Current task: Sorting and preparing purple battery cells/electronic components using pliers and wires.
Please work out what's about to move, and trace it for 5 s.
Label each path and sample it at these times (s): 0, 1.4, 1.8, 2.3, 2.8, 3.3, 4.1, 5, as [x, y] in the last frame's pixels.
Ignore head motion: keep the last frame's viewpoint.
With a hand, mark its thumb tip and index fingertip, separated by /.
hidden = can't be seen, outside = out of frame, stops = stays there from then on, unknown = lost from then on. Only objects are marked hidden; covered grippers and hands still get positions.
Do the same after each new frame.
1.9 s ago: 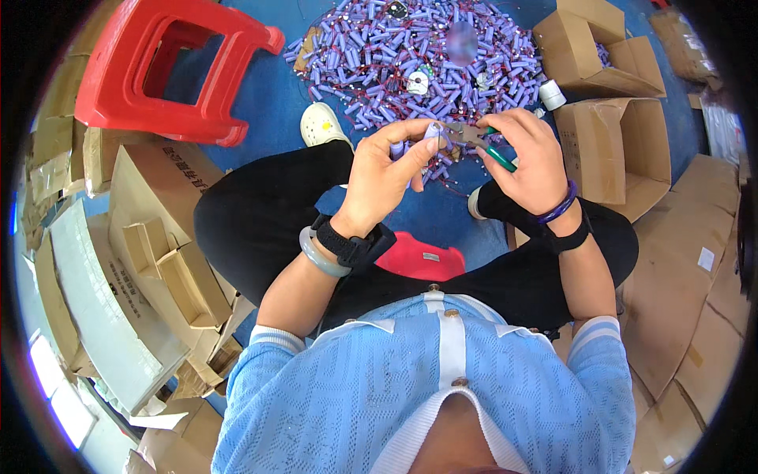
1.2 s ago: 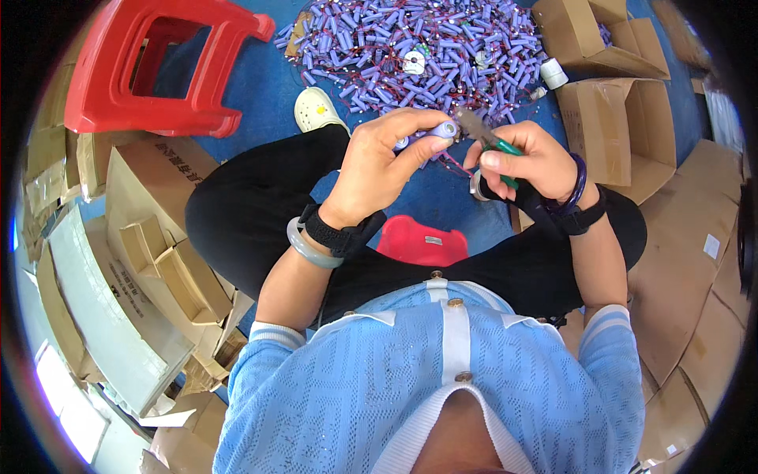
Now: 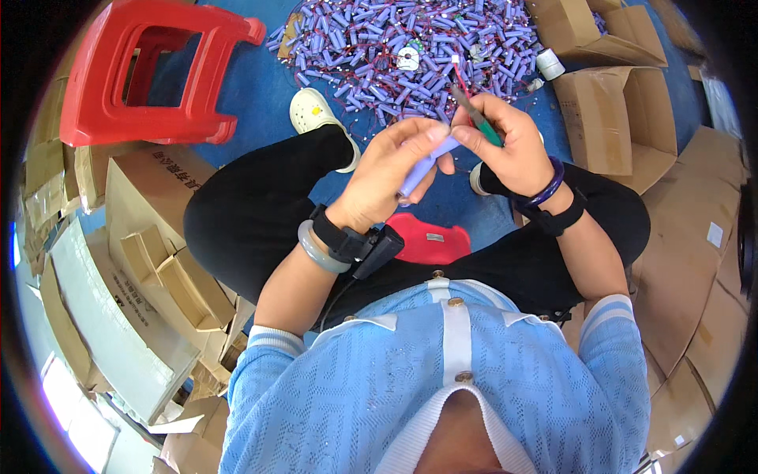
green-handled cutting pliers: [476, 116] [493, 156] [476, 161] [446, 122] [419, 91] [444, 84] [488, 82] [491, 124]
handful of purple battery cells: [426, 164] [424, 176] [402, 166] [328, 139] [354, 135] [416, 122] [433, 139] [422, 130]
left hand: [441, 137]/[446, 131] [447, 164]/[462, 165] [417, 155]/[442, 139] [280, 92]/[316, 104] [374, 96]/[382, 96] [446, 129]/[428, 114] [461, 149]/[472, 121] [449, 146]/[455, 98]
right hand: [459, 133]/[459, 119] [489, 173]/[482, 162] [479, 177]/[476, 175] [426, 176]/[425, 172] [413, 117]/[412, 112] [434, 118]/[433, 104] [490, 103]/[488, 75] [492, 145]/[481, 116]

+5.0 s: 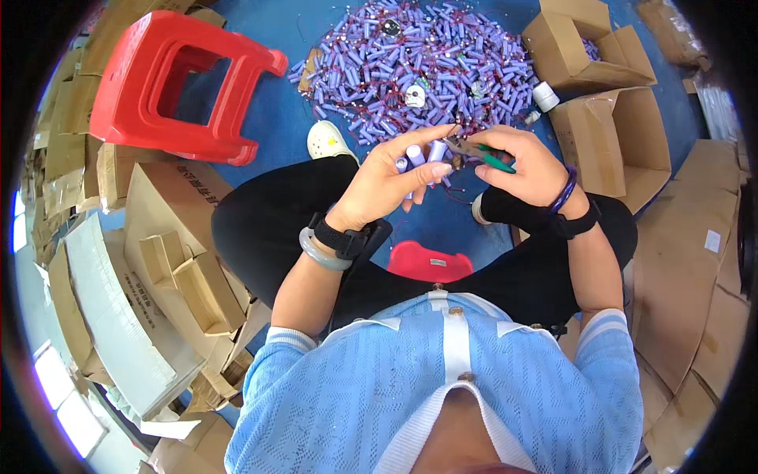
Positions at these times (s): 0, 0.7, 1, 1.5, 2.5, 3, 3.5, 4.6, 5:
green-handled cutting pliers: [482, 153] [495, 167] [485, 145] [476, 142] [479, 171] [476, 179] [408, 170] [409, 230] [414, 171]
handful of purple battery cells: [422, 159] [429, 172] [396, 154] [430, 181] [425, 172] [427, 177] [365, 165] [369, 156] [358, 156]
purple battery cell: hidden hidden hidden hidden [419, 217] [419, 217] hidden hidden [408, 186]
left hand: [444, 172]/[450, 131] [452, 191]/[453, 174] [411, 136]/[416, 129] [439, 158]/[445, 166] [449, 179]/[454, 156] [445, 187]/[449, 175] [379, 168]/[380, 158] [386, 161]/[387, 142] [329, 125]/[365, 137]
right hand: [482, 171]/[473, 147] [492, 188]/[481, 195] [482, 155]/[472, 154] [458, 162]/[454, 160] [481, 184]/[475, 162] [475, 198]/[466, 211] [409, 172]/[400, 193] [415, 227]/[416, 226] [406, 191]/[410, 193]

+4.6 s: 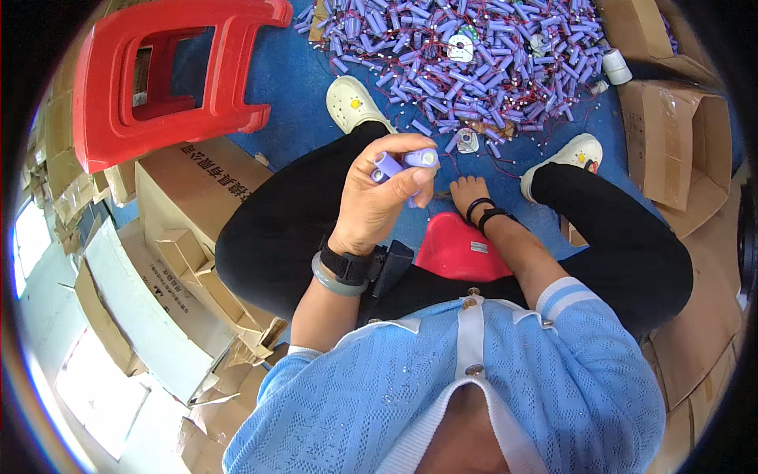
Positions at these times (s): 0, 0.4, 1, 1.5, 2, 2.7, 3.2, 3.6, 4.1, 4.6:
green-handled cutting pliers: [448, 194] [457, 140] [518, 201] [662, 265] [657, 227] [621, 225] [664, 173] [639, 167] [623, 179] [619, 173]
handful of purple battery cells: [400, 166] [386, 161] [488, 229] outside hidden hidden hidden hidden hidden hidden
purple battery cell: hidden [450, 158] [522, 227] hidden hidden hidden hidden hidden hidden hidden
handful of purple battery cells: hidden hidden hidden hidden hidden hidden hidden [613, 243] [566, 211] [536, 191]
left hand: [424, 175]/[427, 144] [342, 115]/[394, 134] [492, 177]/[533, 195] unknown
right hand: [454, 192]/[456, 189] [447, 164]/[451, 164] [523, 227]/[529, 189] [648, 286]/[669, 251] [650, 249]/[668, 215] [620, 245]/[636, 207] [649, 191]/[663, 164] [607, 207]/[607, 178] [604, 197]/[590, 181] [610, 182]/[624, 153]

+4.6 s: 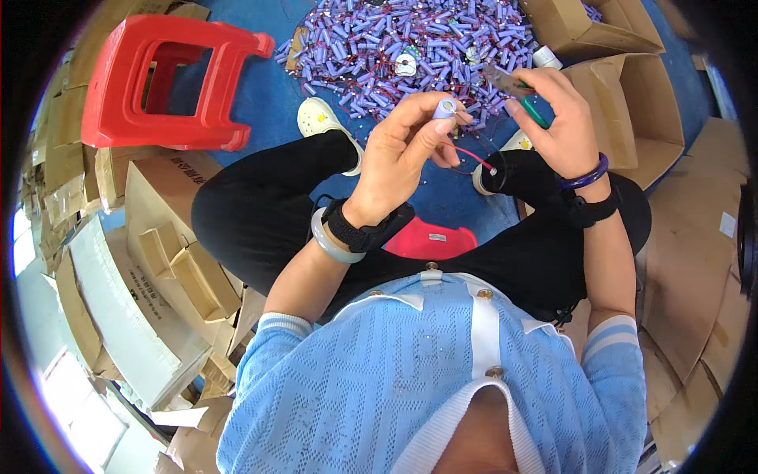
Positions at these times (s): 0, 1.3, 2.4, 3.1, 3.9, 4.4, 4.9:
green-handled cutting pliers: [521, 95] [529, 116] [505, 132] [498, 123] [512, 145] [507, 157] [507, 157]
red wire with white connector: [474, 158] [453, 134] [469, 112] [439, 171] [465, 81] hidden hidden
left hand: [449, 124]/[456, 107] [440, 126]/[440, 108] [425, 113]/[448, 100] [422, 115]/[449, 109] [407, 100]/[411, 124] [380, 138]/[375, 141] [402, 130]/[395, 125]
right hand: [517, 105]/[518, 76] [527, 128]/[530, 115] [504, 151]/[502, 122] [512, 130]/[499, 100] [504, 167]/[501, 167] [523, 167]/[519, 149] [522, 166]/[517, 146]

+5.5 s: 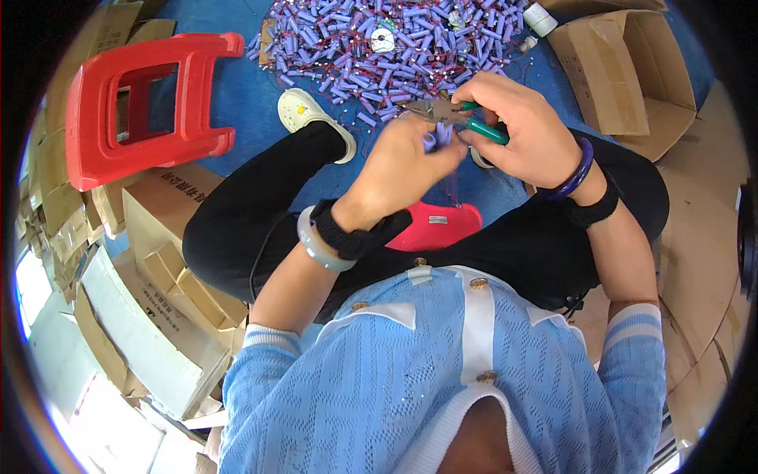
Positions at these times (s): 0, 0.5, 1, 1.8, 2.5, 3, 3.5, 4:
green-handled cutting pliers: [469, 120] [480, 112] [477, 115] [473, 122] [506, 91] [480, 96] [471, 119] [471, 122]
handful of purple battery cells: [438, 136] [410, 137] [408, 127] [413, 133] [386, 108] [453, 159] [397, 113] [416, 128]
red wire with white connector: [451, 190] [449, 188] [427, 184] [429, 192] [438, 119] [476, 117] [389, 74] [436, 65]
left hand: [466, 151]/[462, 140] [422, 138]/[434, 122] [416, 128]/[428, 109] [423, 135]/[432, 118] [382, 110]/[384, 95] [462, 154]/[469, 140] [403, 111]/[404, 99] [427, 131]/[430, 109]
right hand: [470, 132]/[467, 105] [499, 121]/[483, 94] [498, 119]/[474, 89] [494, 124]/[472, 96] [496, 122]/[504, 107] [462, 129]/[461, 115] [474, 140]/[477, 116] [473, 136]/[472, 117]

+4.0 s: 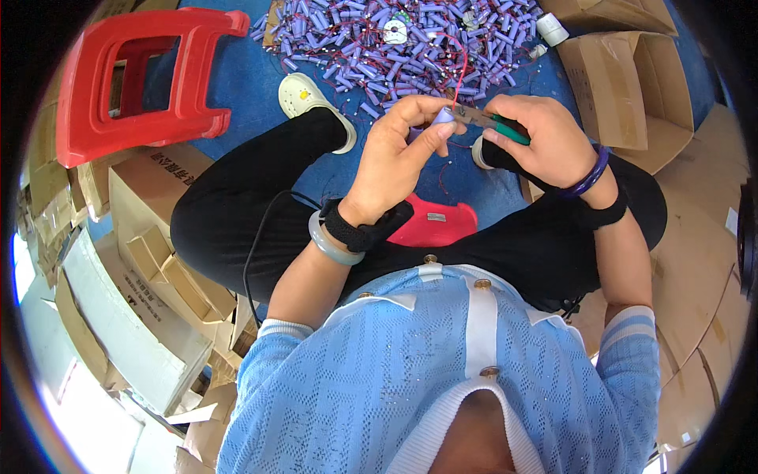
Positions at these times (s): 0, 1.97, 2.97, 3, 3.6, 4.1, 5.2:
green-handled cutting pliers: [489, 122] [507, 111] [507, 114] [508, 115] [507, 125] [500, 100] [487, 140]
handful of purple battery cells: [436, 122] [408, 72] [442, 115] [443, 116] [400, 93] [428, 91] [425, 1]
left hand: [448, 126]/[451, 104] [413, 80]/[409, 83] [460, 122]/[465, 107] [461, 122]/[465, 107] [402, 75]/[409, 62] [439, 91]/[437, 69] outside
right hand: [491, 136]/[490, 117] [523, 128]/[521, 100] [522, 126]/[510, 92] [521, 127]/[510, 93] [519, 136]/[519, 115] [500, 116]/[506, 92] [509, 165]/[514, 142]

